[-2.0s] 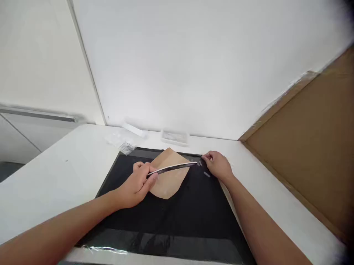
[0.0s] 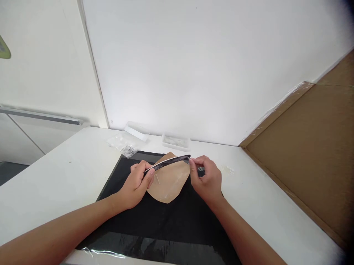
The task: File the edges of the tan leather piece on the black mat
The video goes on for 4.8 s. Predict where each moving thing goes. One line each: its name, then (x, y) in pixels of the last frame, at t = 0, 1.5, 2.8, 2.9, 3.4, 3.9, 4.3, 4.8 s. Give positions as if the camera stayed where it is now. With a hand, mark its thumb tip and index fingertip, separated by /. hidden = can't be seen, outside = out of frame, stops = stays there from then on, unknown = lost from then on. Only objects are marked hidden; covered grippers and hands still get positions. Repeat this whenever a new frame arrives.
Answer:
curved black strip with white edge: (167, 161) (168, 165) (169, 166) (170, 171) (166, 165) (159, 177) (159, 182) (159, 182)
small clear tape piece: (190, 159) (177, 165) (186, 161) (190, 159) (185, 160) (185, 161) (184, 162) (183, 163)
left hand: (153, 170)/(150, 179) (156, 173)/(155, 182) (158, 176)/(157, 184) (159, 177)/(157, 185) (155, 169)/(159, 167) (154, 170)/(151, 162) (147, 159)/(147, 162) (138, 160)/(150, 152)
right hand: (191, 162)/(192, 163) (179, 167)/(179, 170) (187, 163)/(188, 165) (190, 161)/(192, 163) (187, 163)/(188, 165) (187, 163)/(188, 165) (186, 165)/(187, 165) (183, 166)/(185, 167)

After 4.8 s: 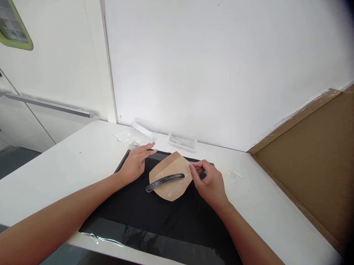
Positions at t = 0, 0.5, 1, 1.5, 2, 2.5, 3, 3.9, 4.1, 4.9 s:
curved black strip with white edge: (165, 180) (165, 180) (171, 185) (170, 190) (170, 191) (172, 189) (172, 191) (170, 190) stops
tan leather piece: (172, 177) (172, 177) (175, 181) (176, 184) stops
left hand: (145, 156)/(158, 149) (141, 167)/(158, 161) (151, 175)/(168, 169) (156, 184)/(175, 180) (160, 188)/(176, 184) (172, 198)/(179, 184) (173, 216)/(180, 181) (174, 216)/(179, 183) (174, 216)/(179, 182) (158, 214)/(174, 176)
right hand: (190, 166)/(192, 167) (192, 164)/(193, 166) (188, 167)/(188, 168) (185, 166)/(185, 167) (181, 168)/(181, 169) (184, 180)/(189, 184) (185, 180)/(186, 184) (183, 180)/(187, 185) (177, 186)/(180, 189) (184, 180)/(188, 184)

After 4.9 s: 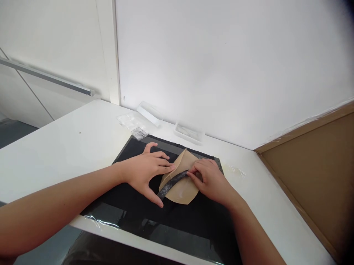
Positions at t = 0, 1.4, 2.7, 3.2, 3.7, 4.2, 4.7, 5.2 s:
curved black strip with white edge: (173, 182) (175, 175) (178, 177) (175, 159) (173, 153) (175, 150) (180, 154) (181, 154)
small clear tape piece: hidden hidden hidden (192, 160) (193, 161) (195, 158) (200, 154) (203, 154)
left hand: (162, 205)/(181, 168) (164, 194)/(173, 173) (166, 192)/(175, 180) (166, 150)/(162, 154) (160, 139)/(157, 149) (161, 140)/(159, 147) (169, 150)/(166, 155) (168, 150)/(166, 155)
right hand: (189, 172)/(193, 176) (188, 168)/(190, 171) (187, 169)/(189, 173) (197, 161)/(197, 165) (197, 163)/(197, 166) (198, 160)/(199, 165) (201, 156)/(203, 162) (205, 156)/(206, 162)

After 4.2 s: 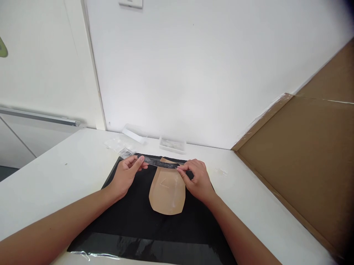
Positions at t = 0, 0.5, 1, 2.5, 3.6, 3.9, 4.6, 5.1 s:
small clear tape piece: (178, 167) (181, 163) (183, 162) (182, 162) hidden hidden hidden (190, 158)
left hand: (145, 157)/(145, 163) (152, 164)/(151, 170) (151, 165)/(151, 170) (152, 166)/(150, 174) (149, 159)/(146, 161) (149, 161)/(147, 163) (149, 163)/(147, 166) (149, 164)/(146, 168)
right hand: (180, 169)/(182, 173) (182, 165)/(184, 170) (184, 164)/(186, 169) (184, 163)/(185, 168) (199, 157)/(198, 160) (198, 156)/(197, 161) (198, 156)/(196, 159) (192, 160)/(191, 162)

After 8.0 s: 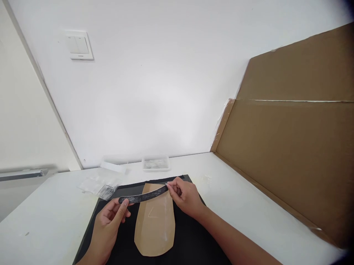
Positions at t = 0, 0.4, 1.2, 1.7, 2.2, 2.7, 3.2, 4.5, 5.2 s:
left hand: (128, 202)/(128, 204) (128, 202)/(127, 204) (126, 200)/(126, 202) (126, 201)/(126, 203) (127, 201)/(126, 203) (128, 201)/(128, 203) (128, 201)/(128, 202) (127, 200)/(119, 186) (131, 206)/(129, 195)
right hand: (169, 186)/(170, 187) (170, 184)/(172, 186) (170, 186)/(167, 185) (170, 188)/(168, 190) (168, 191)/(167, 191) (167, 190)/(165, 186) (168, 191)/(164, 184) (164, 199)/(159, 188) (168, 195)/(159, 190)

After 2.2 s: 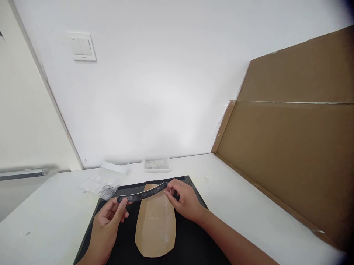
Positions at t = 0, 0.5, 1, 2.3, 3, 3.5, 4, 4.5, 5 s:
curved black strip with white edge: (143, 195) (144, 196) (144, 196) (144, 198) (144, 200) (142, 200) (144, 206) (145, 211) (149, 213)
left hand: (128, 201)/(126, 203) (129, 202)/(128, 204) (129, 202)/(128, 202) (128, 200)/(120, 186) (131, 206)/(129, 195) (129, 207)/(133, 203) (132, 214)/(141, 205) (133, 218)/(142, 207) (135, 223)/(147, 209)
right hand: (168, 192)/(167, 191) (168, 191)/(165, 187) (168, 191)/(164, 184) (165, 199)/(160, 189) (169, 196)/(160, 191) (164, 196)/(160, 189) (162, 201)/(158, 196) (161, 204)/(157, 203) (161, 207)/(157, 205)

